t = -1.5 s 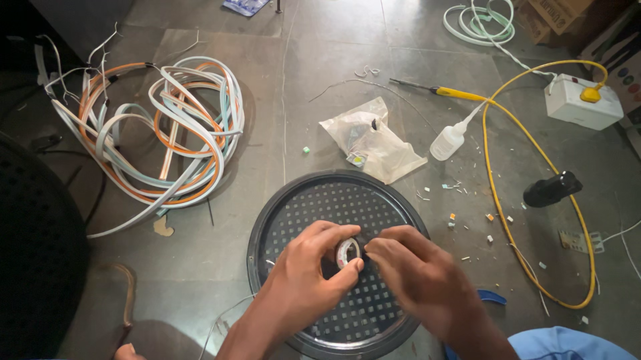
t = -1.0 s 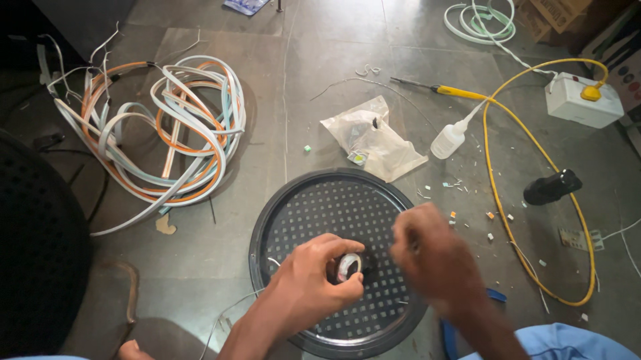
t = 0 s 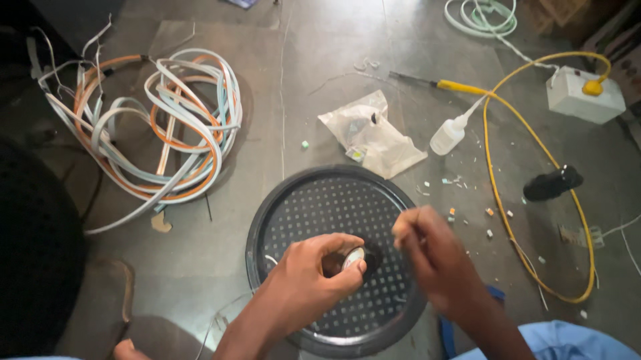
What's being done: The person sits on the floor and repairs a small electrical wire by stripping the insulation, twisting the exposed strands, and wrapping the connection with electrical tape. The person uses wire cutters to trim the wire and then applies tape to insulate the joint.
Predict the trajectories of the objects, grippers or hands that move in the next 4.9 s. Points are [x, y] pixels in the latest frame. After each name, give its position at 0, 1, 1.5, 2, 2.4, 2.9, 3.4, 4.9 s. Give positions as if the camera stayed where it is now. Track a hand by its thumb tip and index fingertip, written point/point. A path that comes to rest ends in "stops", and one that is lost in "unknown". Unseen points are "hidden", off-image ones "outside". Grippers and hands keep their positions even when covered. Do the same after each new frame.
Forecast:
roll of black electrical tape: [353, 260] [346, 259] [359, 254] [341, 261] [363, 243] [346, 261] [332, 254] [452, 307]
left hand: [364, 266]/[362, 246] [360, 263]/[354, 240] [345, 244]/[360, 252] [322, 223]/[341, 237] [376, 257]/[373, 248] [372, 268]/[344, 283] [359, 255]/[343, 271] [473, 331]/[458, 303]
right hand: [394, 231]/[393, 231] [370, 255]/[370, 247] [391, 230]/[372, 241] [364, 247]/[353, 238] [387, 228]/[385, 229] [378, 231]/[372, 237] [363, 244]/[347, 252] [502, 174]/[497, 181]

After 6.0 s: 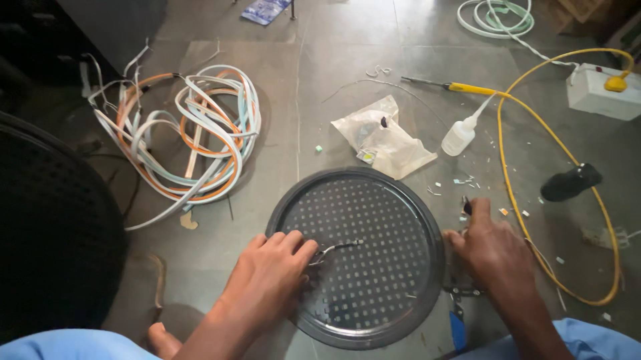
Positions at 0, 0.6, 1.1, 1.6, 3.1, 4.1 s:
thin white electrical wire: [317, 260] [308, 250] [290, 249] [286, 245] [265, 251] [272, 246]
short piece of black tape: [467, 207] [340, 216] [304, 232] [313, 219] [299, 234] [289, 235]
left hand: [301, 278]/[312, 253] [293, 263]/[299, 247] [302, 249]/[300, 247] [298, 246]/[299, 243] [285, 246]/[290, 248] [286, 245]/[290, 248]
right hand: [447, 233]/[476, 210] [343, 255]/[347, 210] [311, 256]/[309, 222] [306, 249]/[316, 213] [303, 250]/[304, 234] [299, 249]/[294, 239]

